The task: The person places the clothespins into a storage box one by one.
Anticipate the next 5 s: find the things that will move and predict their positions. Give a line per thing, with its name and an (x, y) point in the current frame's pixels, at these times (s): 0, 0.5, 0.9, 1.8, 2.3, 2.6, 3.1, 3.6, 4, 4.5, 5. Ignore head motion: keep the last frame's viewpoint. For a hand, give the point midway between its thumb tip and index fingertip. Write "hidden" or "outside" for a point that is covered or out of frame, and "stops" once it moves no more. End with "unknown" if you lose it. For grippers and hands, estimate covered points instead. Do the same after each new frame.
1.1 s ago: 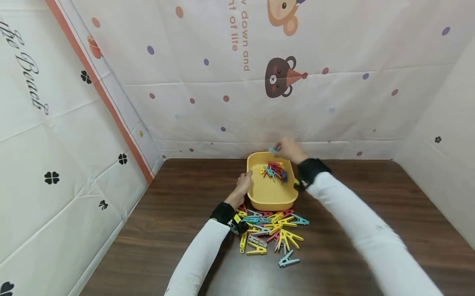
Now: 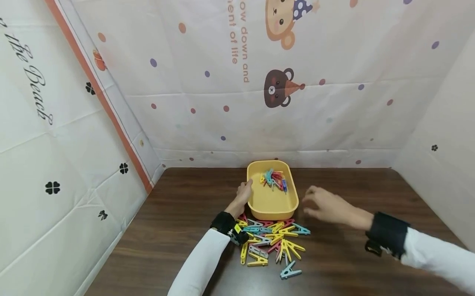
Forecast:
teal clothespin: (301, 230) (303, 234) (297, 214) (286, 173) (269, 177) (263, 178) stops
yellow clothespin: (288, 231) (288, 231) (288, 231) (288, 231) (288, 231) (288, 231) (288, 231) (288, 233) (286, 234) (289, 196) (264, 160)
right hand: (305, 208) (300, 238) (295, 240) (285, 179) (273, 170) (272, 171) (293, 206) (294, 240) (295, 242) (292, 202) (268, 165)

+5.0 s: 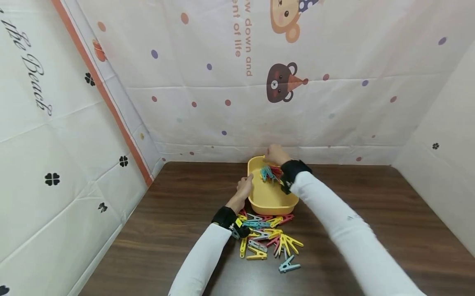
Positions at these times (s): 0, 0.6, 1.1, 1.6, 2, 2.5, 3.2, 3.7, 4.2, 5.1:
yellow clothespin: (266, 156) (267, 169) (267, 169) (267, 169) (267, 169) (267, 169) hidden hidden hidden hidden
yellow clothespin: (292, 242) (292, 242) (292, 242) (294, 242) (289, 238) (301, 237) hidden hidden hidden hidden
right hand: (269, 161) (271, 164) (296, 229) (299, 243) (289, 247) (305, 241) (275, 161) (276, 160) (294, 278) (297, 264)

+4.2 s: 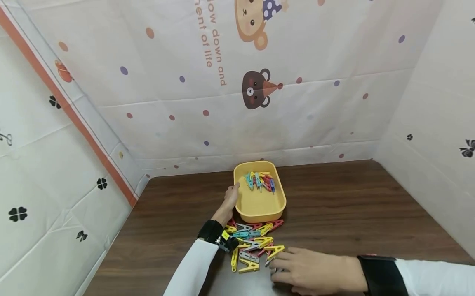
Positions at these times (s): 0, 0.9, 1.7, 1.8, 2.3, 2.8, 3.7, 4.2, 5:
light blue clothespin: (280, 271) (281, 270) (256, 188) (254, 182) (257, 181) (257, 181) (257, 181) (257, 181) hidden
yellow clothespin: (275, 251) (275, 251) (275, 251) (275, 251) (275, 251) (270, 247) (274, 206) (254, 157) (248, 176)
right hand: (281, 286) (284, 270) (253, 170) (255, 172) (265, 195) (284, 249) (280, 209) (258, 162) (256, 177)

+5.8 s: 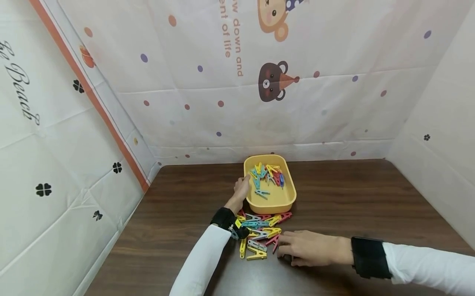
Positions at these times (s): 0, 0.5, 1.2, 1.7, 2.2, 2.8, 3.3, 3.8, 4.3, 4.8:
gray clothespin: (288, 243) (288, 238) (272, 195) (265, 176) (269, 176) (269, 176) (269, 176) (269, 176) (269, 176) hidden
yellow clothespin: (272, 233) (272, 233) (272, 233) (272, 233) (272, 233) (272, 235) (287, 237) (286, 212) (270, 156) (270, 160)
right hand: (288, 267) (287, 237) (264, 164) (266, 168) (292, 263) (282, 250) (291, 250) (289, 217) (272, 161) (269, 168)

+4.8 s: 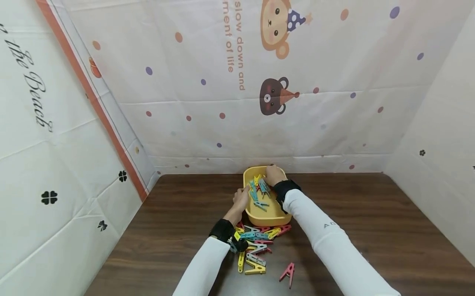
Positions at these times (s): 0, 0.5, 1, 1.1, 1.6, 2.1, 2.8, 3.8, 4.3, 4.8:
red clothespin: (288, 273) (288, 273) (288, 278) (288, 278) (302, 286) (299, 250) (266, 178) stops
red clothespin: (284, 229) (284, 229) (284, 229) (284, 229) (284, 229) (284, 229) (284, 229) (284, 229) (291, 243) (278, 205)
right hand: (268, 179) (267, 187) (286, 280) (287, 281) (303, 295) (300, 251) (270, 178) (276, 202) (294, 250) unknown

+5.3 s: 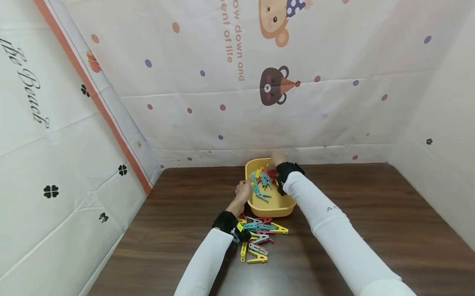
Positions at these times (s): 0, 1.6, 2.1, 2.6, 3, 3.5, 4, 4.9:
yellow clothespin: (279, 229) (291, 236) (275, 145) (267, 166) stops
left hand: (250, 180) (251, 178) (251, 177) (251, 177) (251, 178) (244, 191) (232, 220) (223, 209)
right hand: (271, 167) (294, 239) (276, 150) (274, 161) (285, 163) (288, 169) (283, 170) (289, 170)

